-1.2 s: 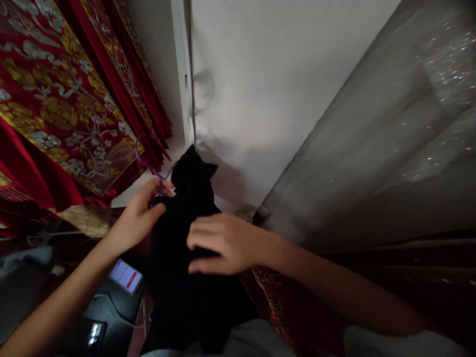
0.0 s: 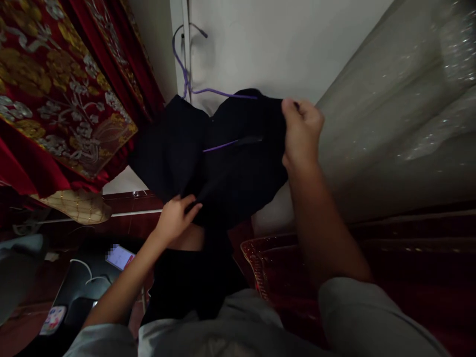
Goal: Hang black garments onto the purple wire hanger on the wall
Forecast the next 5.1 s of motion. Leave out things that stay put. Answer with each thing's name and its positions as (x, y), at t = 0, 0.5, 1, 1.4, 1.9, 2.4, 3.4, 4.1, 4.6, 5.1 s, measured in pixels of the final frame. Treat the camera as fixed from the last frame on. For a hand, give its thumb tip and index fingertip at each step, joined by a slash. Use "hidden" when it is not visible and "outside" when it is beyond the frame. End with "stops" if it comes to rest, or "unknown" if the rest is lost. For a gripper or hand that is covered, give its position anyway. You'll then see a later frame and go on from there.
black garment: (216, 169) (201, 157) (200, 156) (198, 157) (198, 159) (205, 155) (202, 164) (191, 164) (220, 170) (211, 184)
purple wire hanger: (188, 76) (189, 103) stops
left hand: (199, 204)/(196, 207) (194, 216)/(200, 219) (203, 203)/(207, 207) (200, 212)/(210, 207) (201, 215)/(183, 191) (213, 213)/(218, 210) (216, 213)/(220, 214) (132, 109)/(146, 117) (178, 177)/(176, 182) (199, 163)/(199, 179)

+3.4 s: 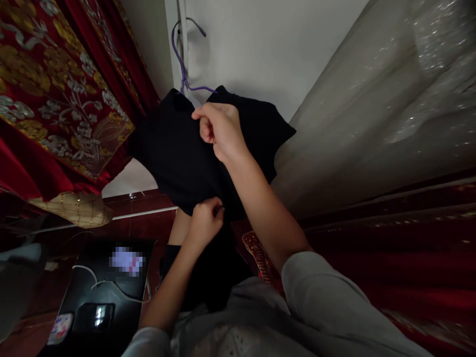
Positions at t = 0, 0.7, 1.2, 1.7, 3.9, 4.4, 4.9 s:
black garment: (205, 159) (193, 159) (222, 164) (215, 177) (229, 149) (231, 135) (212, 147)
purple wire hanger: (187, 94) (187, 94) (187, 94) (187, 94) (187, 89) (176, 79) (131, 94)
left hand: (220, 206)/(224, 207) (134, 107)/(147, 115) (181, 173)/(178, 179) (203, 157)/(201, 174) (166, 113)/(171, 101) (160, 111)/(164, 108) (144, 110)/(145, 113)
right hand: (193, 105)/(196, 118) (199, 161)/(204, 168) (212, 160)/(214, 162) (217, 146)/(230, 154) unknown

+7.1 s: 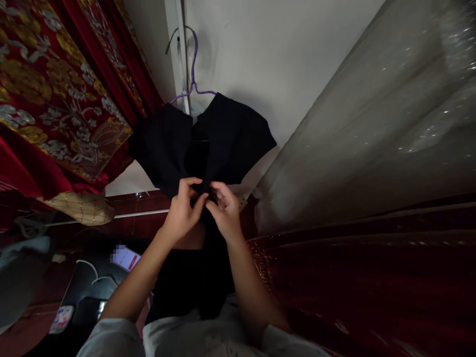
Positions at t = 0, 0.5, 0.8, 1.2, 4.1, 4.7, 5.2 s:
black garment: (205, 154) (211, 154) (215, 157) (215, 159) (181, 237) (183, 214) (206, 207)
left hand: (204, 195)/(201, 181) (209, 191)/(211, 191) (200, 149)/(197, 152) (194, 108)/(191, 110) (161, 244)/(167, 244) (106, 237)/(122, 229) (109, 203)/(123, 205)
right hand: (203, 199)/(206, 187) (210, 198)/(211, 198) (215, 201)/(216, 204) (209, 174)/(206, 170) (192, 209)/(175, 208) (260, 167)/(232, 170) (249, 166)/(255, 158)

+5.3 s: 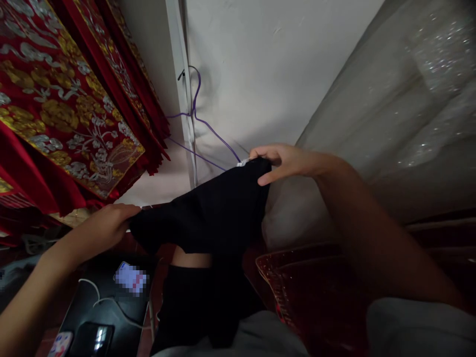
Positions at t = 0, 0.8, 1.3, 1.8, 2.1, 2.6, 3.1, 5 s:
black garment: (212, 213) (208, 202) (235, 173) (212, 179) (227, 163) (225, 168) (195, 209) (206, 170)
purple wire hanger: (195, 131) (195, 131) (207, 117) (204, 117) (228, 70) (203, 91) (161, 171) (190, 116)
left hand: (129, 223)/(141, 228) (132, 204)/(142, 197) (160, 147)/(163, 136) (158, 131)/(162, 135) (173, 120)/(169, 96) (157, 145)/(153, 140) (163, 153)/(165, 151) (205, 204)/(199, 182)
right hand: (255, 183)/(256, 171) (227, 138)/(219, 123) (250, 110)/(235, 106) (259, 125)/(257, 132) (277, 108)/(274, 108) (274, 128)/(269, 128) (205, 241)/(188, 198) (285, 129)/(270, 134)

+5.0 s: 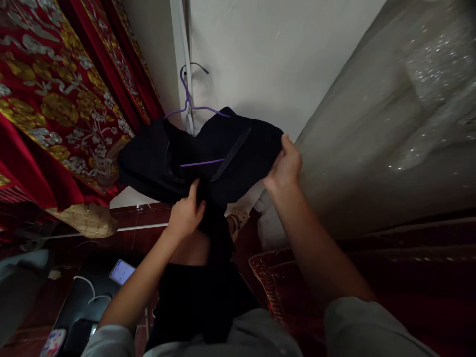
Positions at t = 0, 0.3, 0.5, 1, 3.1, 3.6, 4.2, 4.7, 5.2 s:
black garment: (205, 169) (213, 170) (205, 173) (205, 170) (212, 174) (208, 176) (208, 176) (215, 165) (199, 190)
left hand: (202, 202)/(197, 180) (230, 218)/(222, 218) (230, 223)/(223, 229) (204, 218)/(206, 213) (202, 146)/(202, 147) (200, 146)/(199, 147) (200, 148)/(201, 148) (203, 189)/(205, 181) (155, 158)/(154, 149)
right hand: (282, 130)/(268, 135) (274, 150)/(274, 139) (251, 216)/(254, 213) (205, 221)/(206, 223) unknown

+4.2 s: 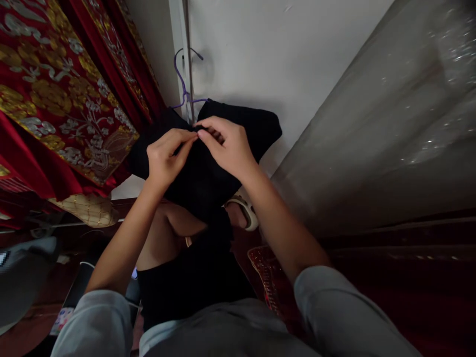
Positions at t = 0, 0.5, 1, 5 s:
black garment: (205, 169) (213, 157) (198, 183) (206, 170)
purple wire hanger: (187, 104) (187, 104) (187, 104) (217, 107)
left hand: (196, 139)/(197, 139) (200, 181)/(203, 174) (153, 150)/(152, 141) unknown
right hand: (198, 136)/(199, 132) (309, 81)/(292, 94) (226, 169)/(228, 166) (243, 154)/(253, 123)

